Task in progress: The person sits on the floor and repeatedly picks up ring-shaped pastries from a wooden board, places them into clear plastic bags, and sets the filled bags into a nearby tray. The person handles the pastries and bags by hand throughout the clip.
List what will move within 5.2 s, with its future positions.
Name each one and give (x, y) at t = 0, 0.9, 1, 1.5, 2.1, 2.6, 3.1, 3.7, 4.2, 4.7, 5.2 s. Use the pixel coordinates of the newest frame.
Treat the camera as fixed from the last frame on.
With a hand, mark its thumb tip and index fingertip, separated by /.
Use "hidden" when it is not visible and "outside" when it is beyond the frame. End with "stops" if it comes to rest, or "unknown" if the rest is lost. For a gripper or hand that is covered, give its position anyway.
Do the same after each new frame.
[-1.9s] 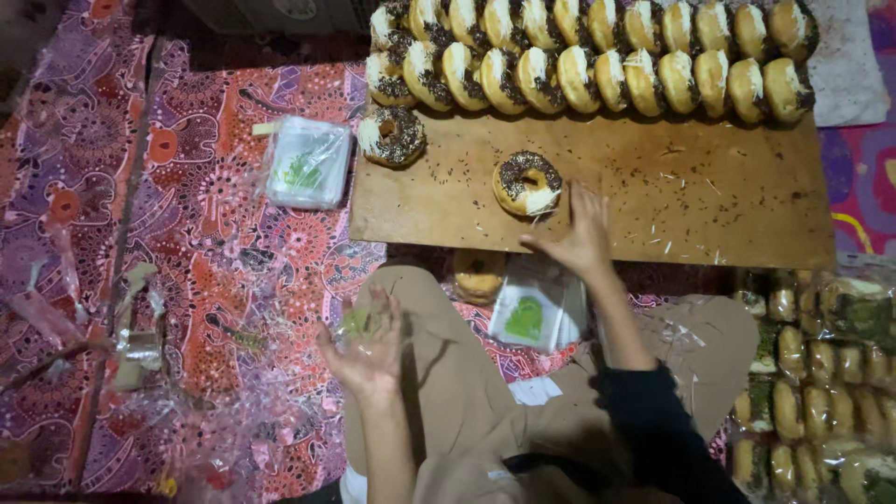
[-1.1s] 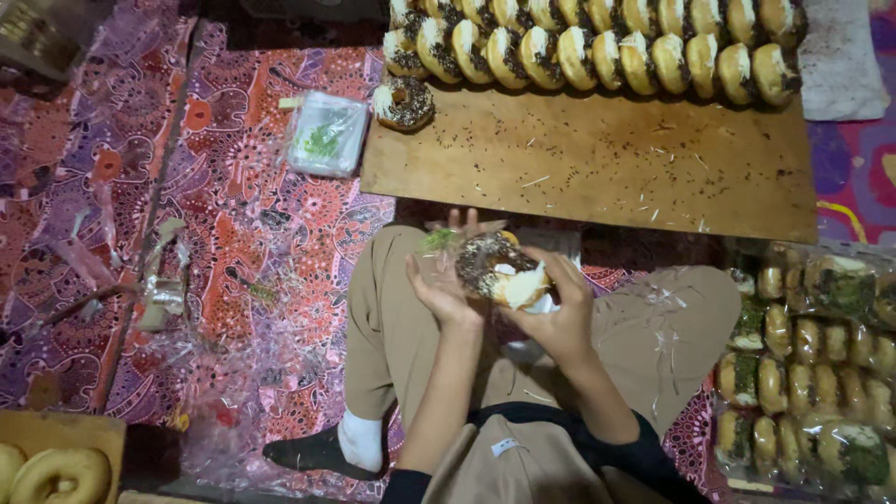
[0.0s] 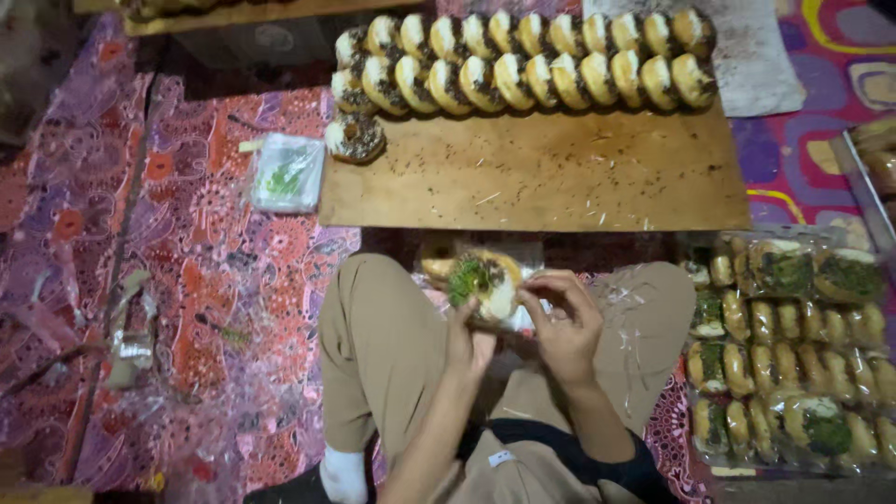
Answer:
sprinkled donut with white cream: (484, 284) (492, 317) (484, 311) (389, 320) (390, 294) (394, 305) (421, 279) (450, 254) (440, 249) stops
clear plastic bag with green logo: (479, 286) (491, 321) (483, 315) (389, 323) (390, 298) (399, 313) (423, 284) (451, 256) (440, 251) stops
clear plastic bag with green logo: hidden hidden hidden hidden hidden hidden (489, 292) (493, 292) (531, 246) (312, 299) (302, 321)
left hand: (466, 295)/(464, 263) (488, 357)/(490, 349) (485, 354)/(487, 339) (368, 314)/(361, 311) (353, 291)/(354, 292) (354, 274)/(350, 279) (390, 285)/(388, 289) (439, 255)/(432, 238) (555, 300)/(560, 269) (269, 293)/(280, 284) (263, 328)/(285, 311)
right hand: (520, 299)/(527, 284) (505, 343)/(503, 325) (500, 344)/(501, 329) (527, 300)/(527, 280) (418, 297)/(423, 291) (428, 265)/(429, 267) (490, 290)/(501, 283) (505, 268)/(504, 267) (516, 275)/(512, 245) (391, 222)/(392, 216) (354, 155)/(380, 94)

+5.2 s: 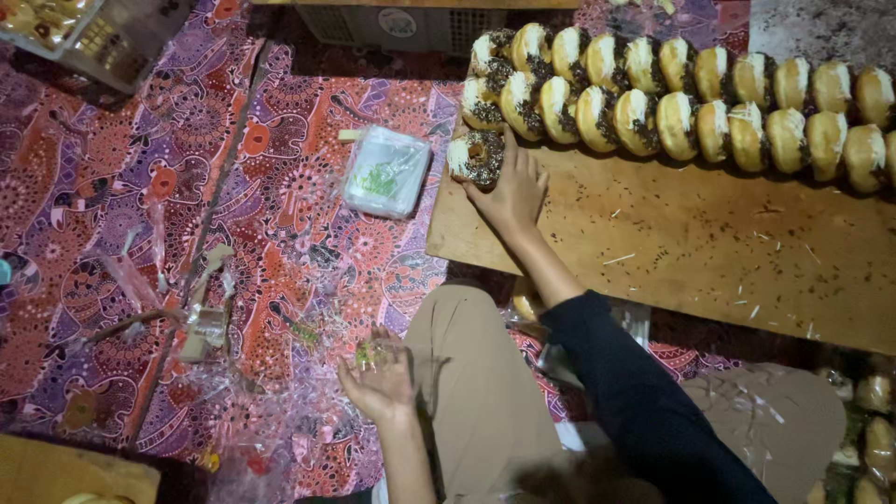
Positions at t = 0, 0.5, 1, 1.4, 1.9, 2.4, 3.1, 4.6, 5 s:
sprinkled donut with white cream: (476, 157) (476, 163) (514, 195) (583, 259) (595, 261) (577, 407) (546, 383) (522, 480) (503, 425)
clear plastic bag with green logo: (378, 357) (410, 360) (397, 371) (420, 371) (449, 365) (512, 362) (577, 418) outside (509, 440)
left hand: (340, 361)/(363, 342) (374, 358)/(397, 344) (353, 372)/(374, 357) (381, 365)/(405, 349) (402, 359)/(436, 330) (466, 372)/(493, 319) (564, 424)/(575, 353) (501, 475)/(500, 463) (469, 375)/(471, 379)
right hand: (467, 188)/(514, 128) (481, 215)/(527, 141) (501, 228)/(540, 159) (654, 253)/(690, 202) (563, 278)/(661, 248) (574, 450)/(691, 396) (652, 474)/(680, 410) (676, 426)/(671, 393) (572, 369)/(566, 368)

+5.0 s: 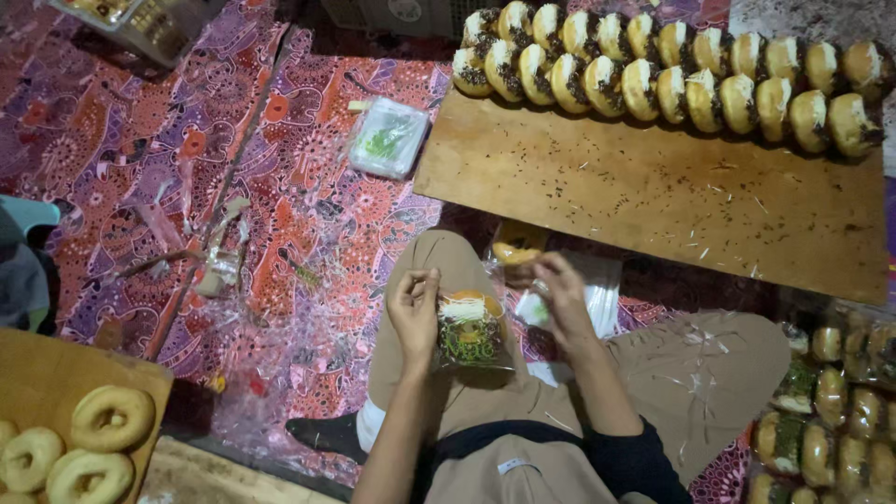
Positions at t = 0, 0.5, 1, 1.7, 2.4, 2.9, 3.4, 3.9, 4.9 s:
sprinkled donut with white cream: (517, 245) (517, 245) (517, 245) (535, 275) hidden hidden hidden hidden hidden
sprinkled donut with white cream: (469, 326) (475, 331) (460, 317) (698, 383) (670, 414) outside outside stops
donut wrapped in clear plastic: (514, 267) (514, 267) (514, 267) (514, 267) (514, 267) (550, 284) (517, 281) (577, 373) outside
clear plastic bag with green logo: (517, 248) (517, 248) (517, 248) (536, 278) hidden hidden hidden hidden hidden
clear plastic bag with green logo: (472, 333) (478, 338) (462, 319) (695, 383) (664, 411) outside outside stops
left hand: (438, 277)/(441, 283) (446, 270)/(447, 277) (435, 325)/(434, 330) (530, 290)/(532, 250) (662, 366)/(678, 392) (609, 321)/(612, 268) (537, 304)/(518, 280) (589, 381)/(600, 348) (548, 325)/(534, 300)
right hand: (532, 280)/(527, 280) (497, 274)/(492, 278) (505, 321)/(506, 323) (719, 407)/(756, 376) (720, 445)/(812, 377) outside outside (626, 428)/(664, 361) (689, 342)/(692, 332)

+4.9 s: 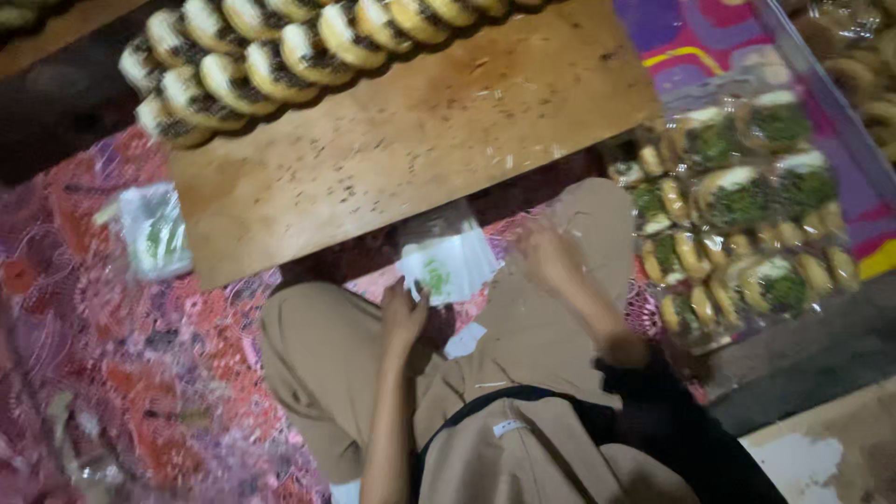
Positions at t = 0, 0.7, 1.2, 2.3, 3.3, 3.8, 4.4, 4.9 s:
sprinkled donut with white cream: outside outside outside outside (500, 119) (380, 313) (332, 321) (423, 410)
clear plastic bag with green logo: (435, 273) (435, 268) (451, 283) (385, 276) (326, 291) (366, 310) (337, 344) (417, 436)
left hand: (424, 294)/(400, 279) (444, 282)/(404, 268) (462, 300)/(464, 282) (346, 293)/(355, 275) (270, 298)/(290, 281) (308, 323)/(314, 286) (343, 343)/(353, 278) (419, 408)/(401, 403)
right hand: (531, 240)/(530, 229) (434, 256)/(433, 250) (474, 300)/(471, 291) (467, 254)/(445, 206) (476, 157)/(534, 85) (382, 346)/(400, 257) (381, 335)/(396, 256) (453, 384)/(432, 329)

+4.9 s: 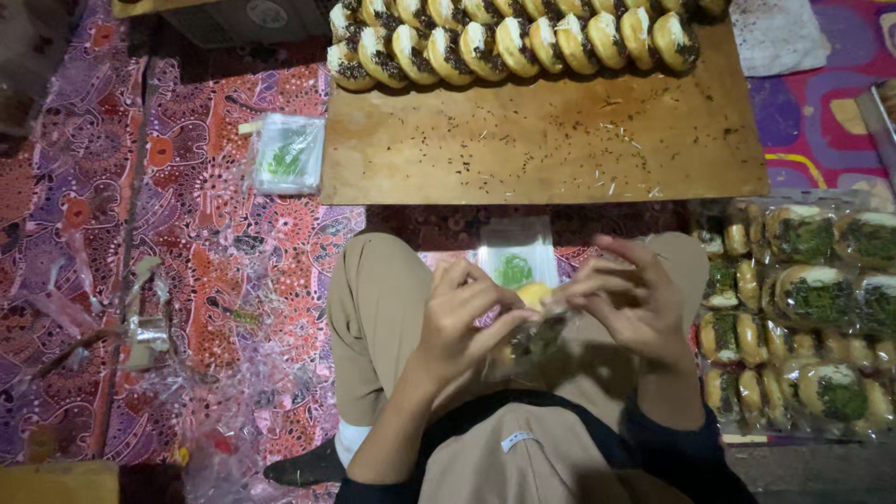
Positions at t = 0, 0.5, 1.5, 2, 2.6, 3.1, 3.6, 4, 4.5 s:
sprinkled donut with white cream: (529, 319) (476, 302) (394, 248) (441, 239) (439, 246) stops
sprinkled donut with white cream: (675, 42) (675, 42) (675, 42) (675, 42) (675, 42) (675, 42) (675, 42) (696, 75) (572, 127)
clear plastic bag with green logo: (526, 330) (484, 313) (394, 249) (441, 240) (438, 247) stops
clear plastic bag with green logo: (514, 263) (514, 263) (514, 263) (505, 273) (579, 249) (589, 201) (514, 157) (468, 179) (442, 197)
left hand: (523, 320)/(511, 309) (472, 339)/(466, 320) (365, 244)/(360, 245) (423, 241)/(415, 242) (606, 282)/(609, 275) (607, 251)/(619, 227) (476, 159)/(485, 156) (415, 199)/(431, 187) (392, 212)/(416, 192)
right hand: (562, 306)/(570, 248) (529, 293)/(530, 281) (431, 247)/(430, 250) (516, 262)/(520, 256) (555, 276)/(551, 254) (591, 250)/(594, 218) (615, 135)/(641, 114) (669, 93)/(739, 58) (578, 161)/(616, 136)

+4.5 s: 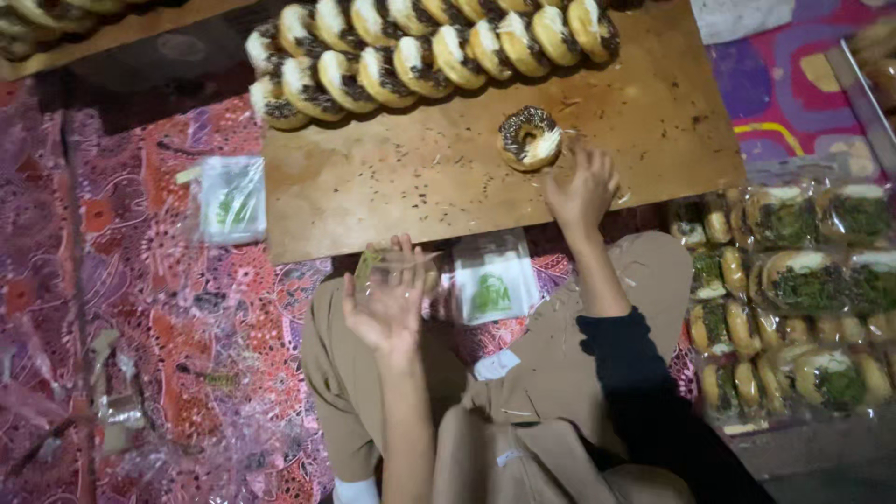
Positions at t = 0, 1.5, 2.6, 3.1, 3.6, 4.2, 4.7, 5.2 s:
sprinkled donut with white cream: (529, 139) (443, 330) (480, 391) (382, 422) (396, 395) (388, 324) (426, 272) (406, 264)
clear plastic bag with green logo: (391, 272) (434, 345) (478, 415) (380, 437) (395, 403) (393, 326) (425, 274) (406, 266)
clear plastic bag with green logo: hidden hidden (488, 295) (488, 295) (488, 295) (488, 295) (485, 287) (478, 236)
left hand: (345, 281)/(369, 250) (389, 344)/(389, 290) (474, 450)/(467, 449) (368, 467)/(361, 464) (323, 353)/(330, 358) (362, 341)/(360, 350) (437, 281)/(426, 267) (451, 235)/(445, 219)
right hand: (542, 174)/(578, 141) (450, 385)/(458, 317) (495, 444)/(486, 422) (505, 356)/(490, 337) (402, 343)/(406, 344) (461, 304)/(465, 296) (491, 290)/(492, 287) (490, 293)/(486, 237)

